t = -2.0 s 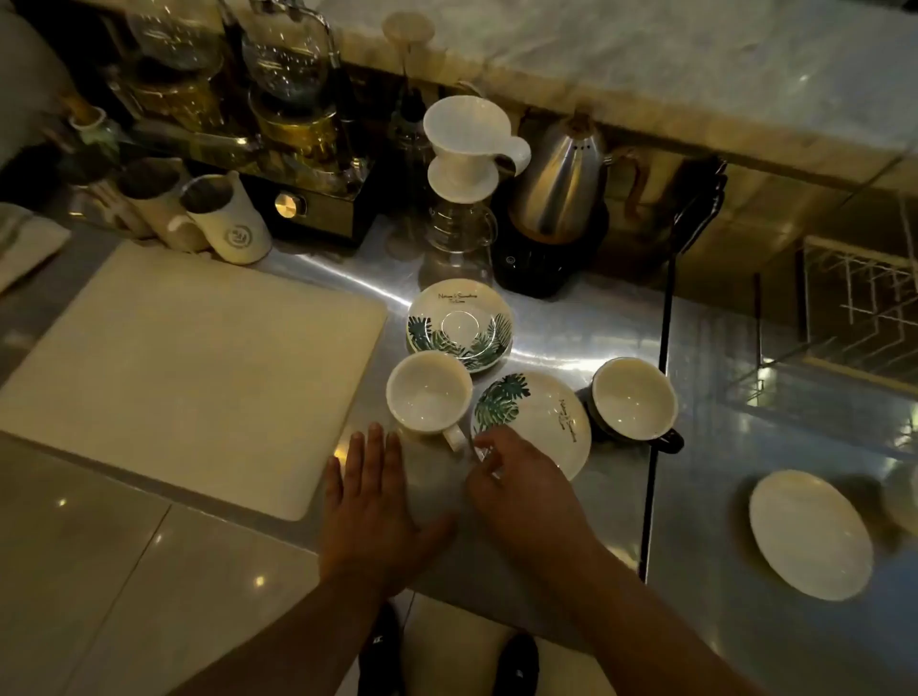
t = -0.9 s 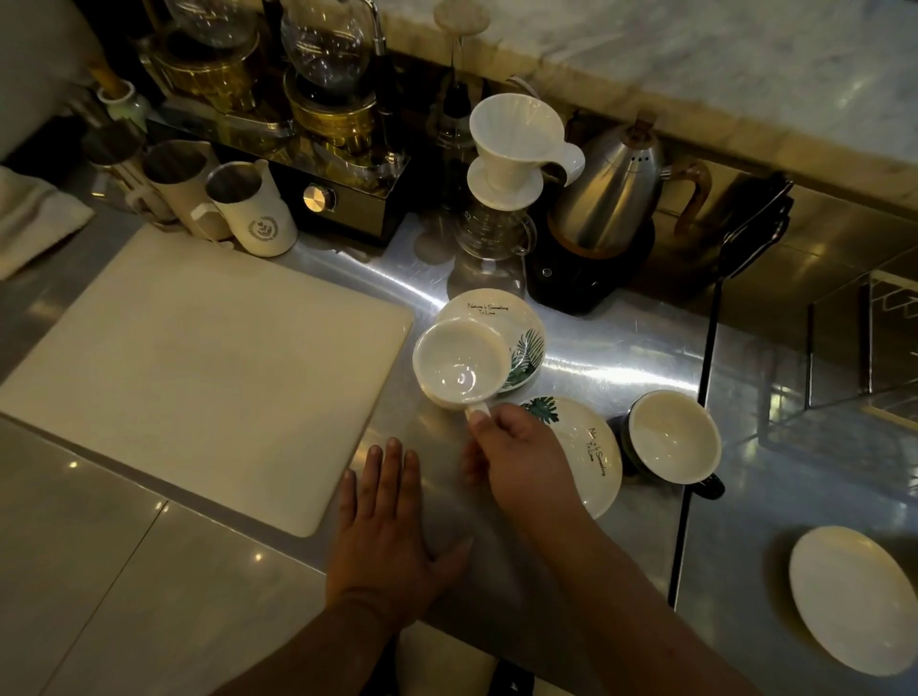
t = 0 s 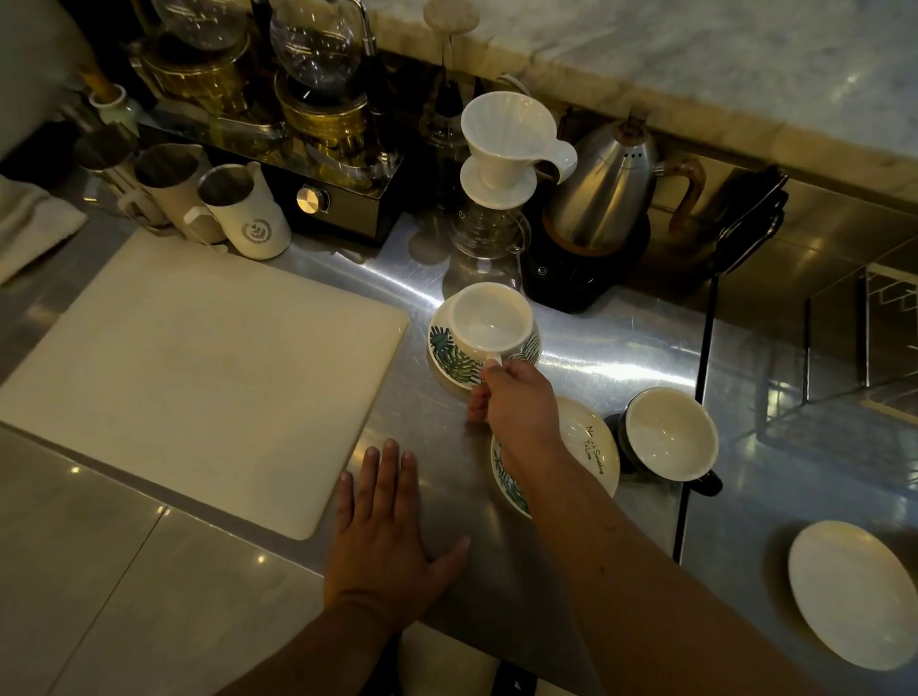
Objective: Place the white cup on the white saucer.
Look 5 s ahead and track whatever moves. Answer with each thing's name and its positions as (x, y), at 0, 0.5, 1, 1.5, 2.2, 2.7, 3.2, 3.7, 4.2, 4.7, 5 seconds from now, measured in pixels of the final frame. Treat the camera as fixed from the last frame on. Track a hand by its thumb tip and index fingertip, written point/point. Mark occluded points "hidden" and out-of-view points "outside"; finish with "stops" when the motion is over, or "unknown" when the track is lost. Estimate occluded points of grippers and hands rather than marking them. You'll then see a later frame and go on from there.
black cup with white interior: (668, 436) (668, 436) (668, 436) (668, 436) (666, 444) (673, 448) (584, 453) (566, 453) (555, 451) stops
left hand: (463, 536)/(405, 453) (464, 535)/(404, 454) (463, 533)/(405, 452) (463, 537)/(403, 453) (463, 540)/(404, 456) (465, 537)/(406, 454) (463, 538)/(404, 456) (462, 538)/(405, 455) (464, 538)/(416, 470) outside/(624, 613) outside/(708, 595)
right hand: (493, 362)/(477, 374) (491, 364)/(476, 388) (518, 393)/(518, 378) (610, 489)/(616, 465) (692, 497)/(688, 500) (665, 496)/(643, 511) (584, 512)/(567, 527) (561, 511)/(547, 527) (587, 533)/(574, 538) (776, 685)/outside outside

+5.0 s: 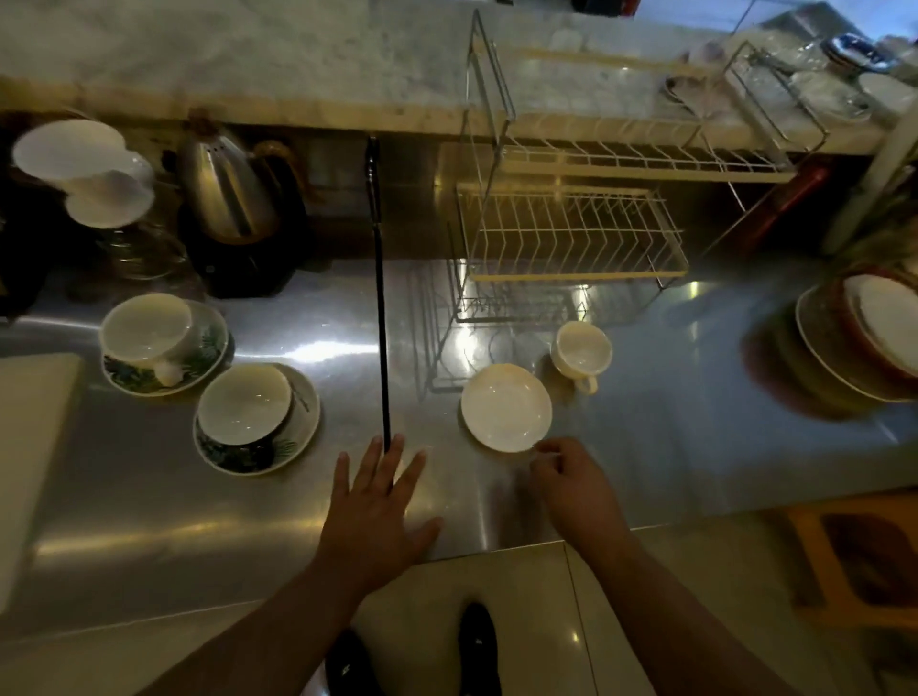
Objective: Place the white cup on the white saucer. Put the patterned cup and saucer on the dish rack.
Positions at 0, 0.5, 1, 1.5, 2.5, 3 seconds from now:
small white cup: (581, 352) (581, 352) (588, 353) (545, 379) (522, 397) (526, 399)
left hand: (438, 527)/(420, 460) (449, 516)/(426, 455) stops
right hand: (544, 461)/(541, 448) (597, 393)/(610, 386) (594, 382)/(587, 390) (559, 415)/(548, 426) (527, 436)/(519, 448) (551, 454)/(545, 457)

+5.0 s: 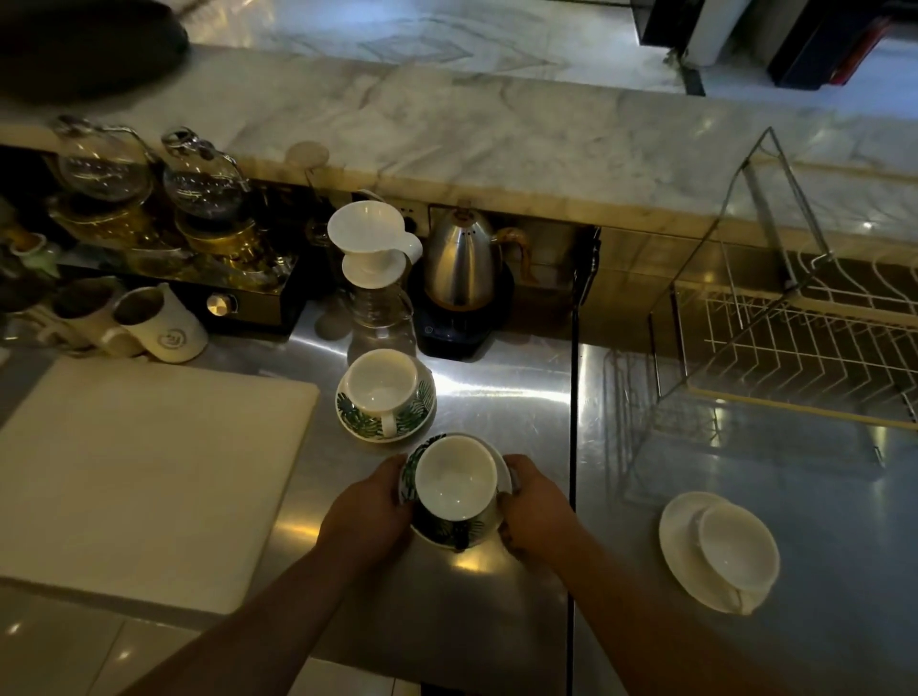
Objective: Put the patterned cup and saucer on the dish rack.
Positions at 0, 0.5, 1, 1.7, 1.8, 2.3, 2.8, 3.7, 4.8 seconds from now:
black cup with white interior: (456, 482) (481, 473) (711, 349) outside outside outside outside outside outside
leaf-patterned saucer: (455, 492) (479, 487) (694, 386) outside outside outside outside outside outside
left hand: (421, 487)/(410, 452) (433, 493)/(424, 444) (605, 383)/(602, 319) outside outside outside outside (911, 240)/(883, 203) outside
right hand: (501, 490)/(494, 464) (530, 487)/(522, 456) (768, 399)/(772, 342) outside outside outside outside outside outside

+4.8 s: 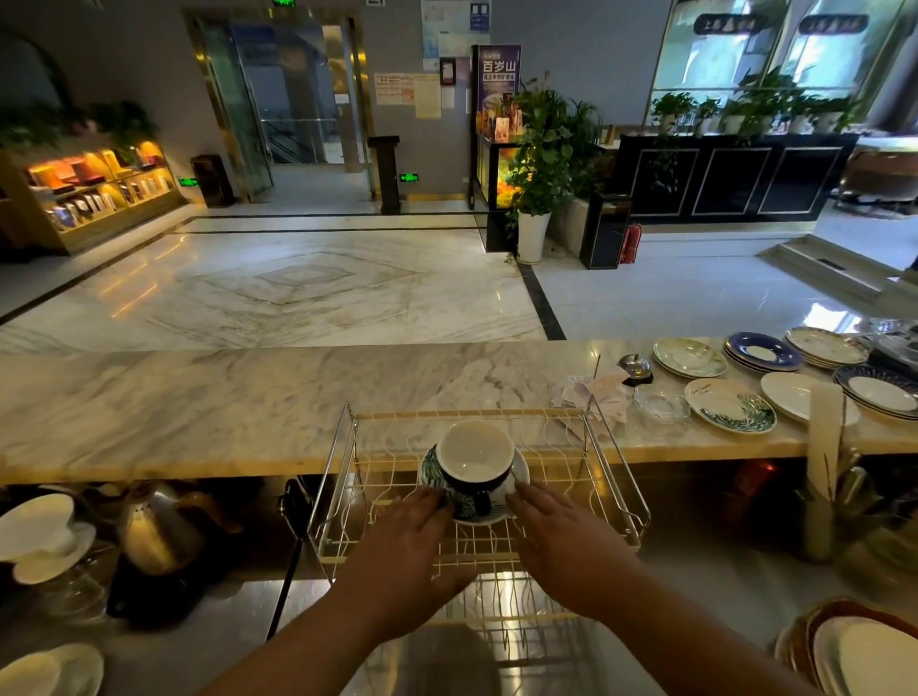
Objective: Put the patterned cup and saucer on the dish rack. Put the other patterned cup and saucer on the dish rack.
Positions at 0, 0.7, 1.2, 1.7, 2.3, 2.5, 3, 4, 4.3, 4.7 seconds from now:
large white cup: (29, 677) (29, 677) (29, 677) (29, 677) (29, 677) (29, 677) (29, 677) (29, 677) (29, 677) outside
leaf-patterned saucer: (75, 672) (75, 672) (75, 672) (75, 672) (75, 672) (75, 672) (75, 672) (75, 672) (75, 672) outside
black cup with white interior: (475, 459) (474, 458) (473, 457) (435, 447) (406, 422) stops
leaf-patterned saucer: (473, 481) (472, 480) (472, 479) (437, 467) (409, 444) (403, 441) stops
left hand: (474, 567)/(452, 487) (483, 577)/(452, 492) (478, 576)/(448, 490) (450, 566)/(423, 484) (440, 535)/(394, 464) (435, 524)/(390, 459) (413, 554)/(395, 494) outside outside outside
right hand: (513, 536)/(508, 484) (500, 567)/(507, 484) (494, 579)/(503, 488) (450, 557)/(462, 472) (426, 510)/(431, 447) (422, 504)/(427, 444) (418, 553)/(421, 478) outside outside/(68, 688) (42, 684)/(62, 670)

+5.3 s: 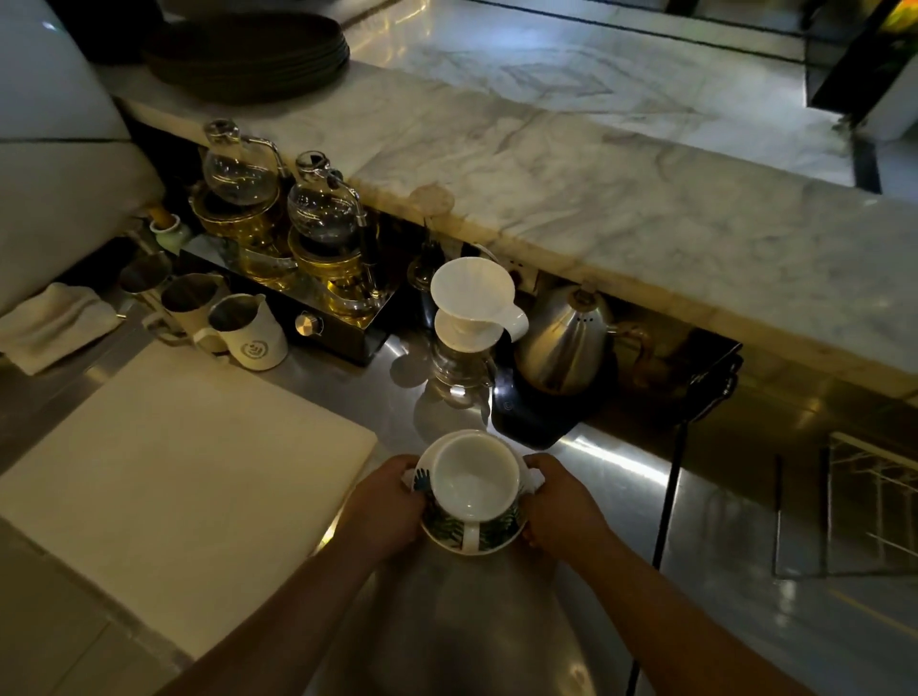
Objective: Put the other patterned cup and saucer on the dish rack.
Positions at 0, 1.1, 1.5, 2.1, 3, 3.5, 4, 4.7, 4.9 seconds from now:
large white cup: (475, 481) outside outside outside outside outside outside outside outside
leaf-patterned saucer: (472, 497) outside outside outside outside outside outside outside outside
left hand: (424, 487)/(433, 468) outside outside outside outside outside outside outside outside
right hand: (515, 475)/(512, 468) outside outside outside outside outside outside outside outside

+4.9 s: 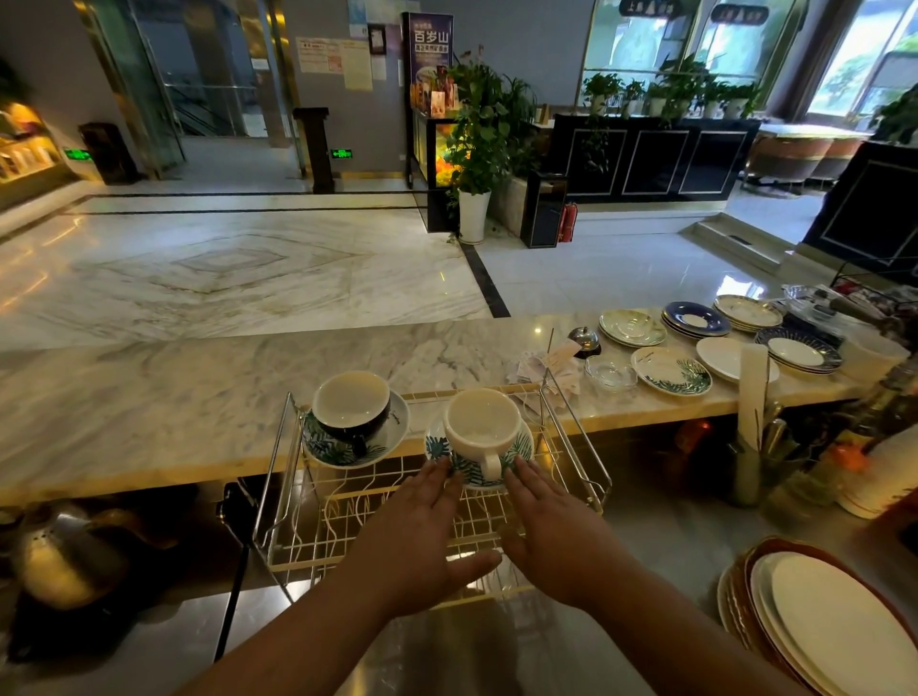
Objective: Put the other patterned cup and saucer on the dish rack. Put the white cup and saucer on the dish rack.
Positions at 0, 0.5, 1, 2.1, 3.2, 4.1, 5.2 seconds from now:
large white cup: (482, 426) (499, 401) stops
leaf-patterned saucer: (479, 448) (496, 419) stops
small white cup: hidden hidden hidden hidden outside outside (351, 636)
plain white saucer: hidden hidden hidden hidden outside outside (343, 670)
left hand: (495, 553)/(459, 462) (520, 502)/(480, 429) (507, 516)/(475, 441) (497, 540)/(475, 467) outside outside (294, 680)/(310, 606)
right hand: (497, 521)/(504, 458) (504, 488)/(523, 423) (494, 508)/(506, 439) (483, 536)/(481, 465) outside/(372, 674) outside (422, 644)/(393, 610)

